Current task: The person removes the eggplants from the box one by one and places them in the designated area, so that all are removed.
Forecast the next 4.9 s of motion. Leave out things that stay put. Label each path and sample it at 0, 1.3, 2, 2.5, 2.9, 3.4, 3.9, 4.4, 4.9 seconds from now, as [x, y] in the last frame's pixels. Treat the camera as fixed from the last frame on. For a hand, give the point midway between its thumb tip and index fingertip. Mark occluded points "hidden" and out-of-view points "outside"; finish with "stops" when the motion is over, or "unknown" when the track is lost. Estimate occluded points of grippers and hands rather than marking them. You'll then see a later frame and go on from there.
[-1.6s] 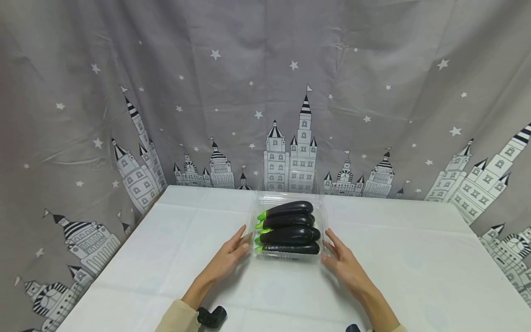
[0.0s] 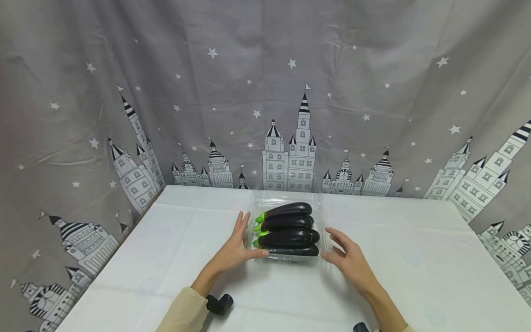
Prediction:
right hand: [313, 239] [293, 210] [279, 202] [278, 205] [278, 206] [277, 206] [278, 206] [275, 207] [283, 203]

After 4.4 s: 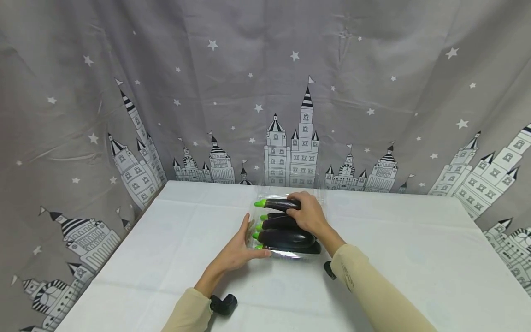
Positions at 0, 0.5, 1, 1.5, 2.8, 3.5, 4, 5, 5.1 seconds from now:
dark purple eggplant with green stem: [284, 205] [296, 201] [301, 205] [306, 204] [321, 215] [327, 219] [334, 221] [342, 238] [342, 239]
right hand: [277, 204] [285, 199] [287, 204] [291, 202] [305, 210] [314, 215] [322, 216] [326, 231] [326, 232]

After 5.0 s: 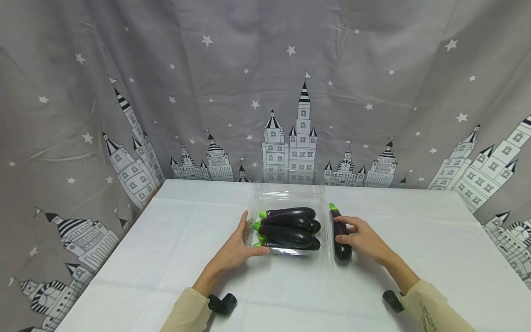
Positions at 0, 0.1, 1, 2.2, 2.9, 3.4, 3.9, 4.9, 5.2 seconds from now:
right hand: [325, 228] [324, 229] [320, 232] [321, 230] [326, 227] [330, 222] [327, 220] [300, 219] [292, 218]

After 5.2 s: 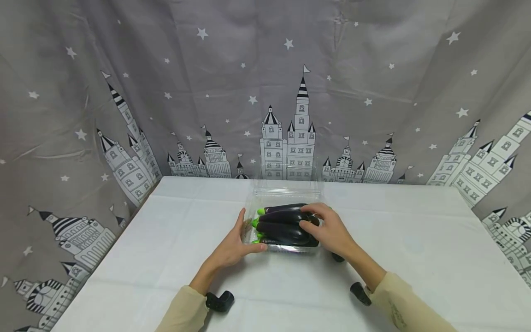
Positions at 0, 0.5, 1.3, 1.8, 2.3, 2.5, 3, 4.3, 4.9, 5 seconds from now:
dark purple eggplant with green stem: [284, 217] [284, 216] [282, 216] [283, 216] [283, 216] [284, 215] [286, 212] [292, 206] [296, 208] [295, 209]
right hand: [290, 216] [279, 211] [271, 211] [272, 214] [273, 213] [274, 213] [280, 211] [284, 209] [288, 210] [289, 211]

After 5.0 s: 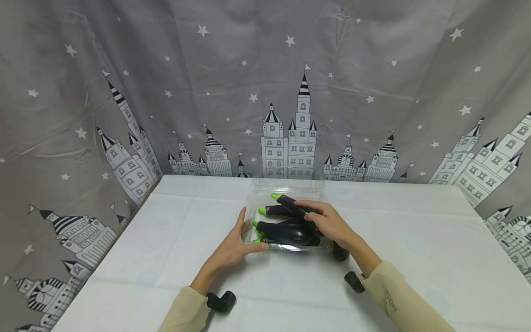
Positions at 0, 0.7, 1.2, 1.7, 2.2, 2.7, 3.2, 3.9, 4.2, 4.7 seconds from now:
dark purple eggplant with green stem: [296, 207] [302, 210] [306, 210] [309, 210] [312, 210] [315, 210] [320, 208] [325, 213] [328, 216] [336, 216]
right hand: [290, 209] [292, 209] [294, 208] [298, 210] [300, 211] [302, 210] [307, 207] [312, 211] [315, 213] [324, 212]

